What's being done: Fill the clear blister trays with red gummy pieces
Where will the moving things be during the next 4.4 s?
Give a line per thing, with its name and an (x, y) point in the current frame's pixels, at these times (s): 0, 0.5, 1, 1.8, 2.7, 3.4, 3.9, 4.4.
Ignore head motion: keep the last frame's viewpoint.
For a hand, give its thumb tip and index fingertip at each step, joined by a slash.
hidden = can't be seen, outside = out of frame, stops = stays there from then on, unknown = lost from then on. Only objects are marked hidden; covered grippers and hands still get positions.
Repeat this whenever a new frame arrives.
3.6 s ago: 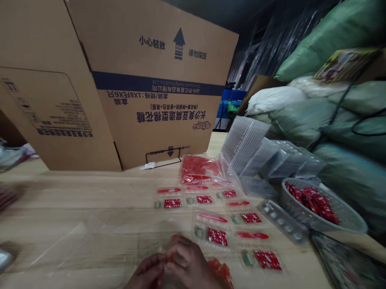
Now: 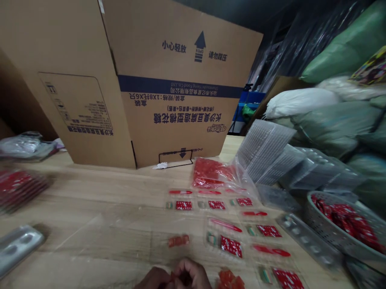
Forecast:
clear blister tray: (172, 247) (172, 247) (172, 247) (172, 247) (172, 247) (179, 249) (181, 244) (174, 244)
red gummy piece: (185, 239) (185, 239) (185, 239) (185, 239) (185, 239) (194, 242) (195, 240) hidden
red gummy piece: (178, 241) (178, 241) (178, 241) (178, 241) hidden (186, 243) (186, 241) (176, 241)
red gummy piece: (171, 242) (171, 242) (171, 242) (171, 242) hidden (179, 244) (178, 242) (168, 242)
red gummy piece: hidden hidden (163, 271) (172, 242) hidden (173, 246) (174, 243) hidden
red gummy piece: hidden hidden hidden hidden (159, 246) (165, 248) (167, 244) hidden

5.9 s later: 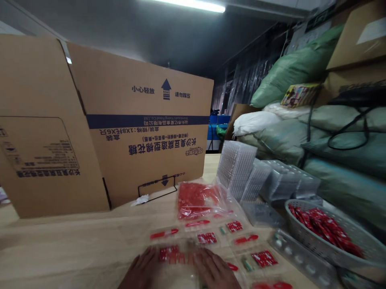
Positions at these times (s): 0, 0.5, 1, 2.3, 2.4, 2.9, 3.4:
clear blister tray: (176, 263) (161, 270) (154, 257) (161, 276) stops
clear tray with red fork and sachets: (229, 271) (229, 271) (229, 271) outside outside outside outside
red gummy piece: (190, 258) hidden hidden (178, 271) stops
red gummy piece: (182, 258) hidden hidden (170, 270) stops
red gummy piece: (173, 258) hidden hidden (162, 269) stops
right hand: (203, 272)/(193, 257) (178, 266)/(168, 248) (170, 251)/(164, 238) outside outside outside outside

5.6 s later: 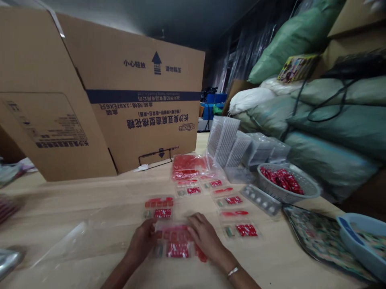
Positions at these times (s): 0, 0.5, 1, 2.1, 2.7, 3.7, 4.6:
clear blister tray: (174, 238) (158, 234) (156, 205) (160, 203) stops
clear tray with red fork and sachets: (174, 246) (158, 238) (156, 209) (160, 207) stops
empty clear blister tray: hidden hidden (108, 273) (160, 269) stops
red gummy piece: hidden hidden hidden hidden (171, 270) outside (177, 258)
right hand: (190, 232)/(185, 223) (169, 243)/(163, 225) (162, 225)/(154, 198) (184, 288)/outside (196, 269)/(197, 270) outside/(182, 288) (194, 240)/(190, 241)

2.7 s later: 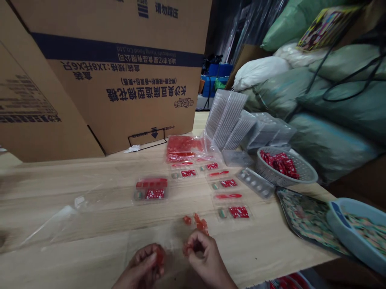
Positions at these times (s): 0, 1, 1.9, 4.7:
red gummy piece: (159, 256) (166, 269) (167, 239) hidden
left hand: (159, 253)/(160, 261) (165, 268)/(167, 273) (165, 244)/(168, 244) (146, 268)/(150, 261)
right hand: (186, 249)/(187, 251) (168, 270)/(171, 268) (185, 222)/(181, 223) (156, 260)/(156, 261)

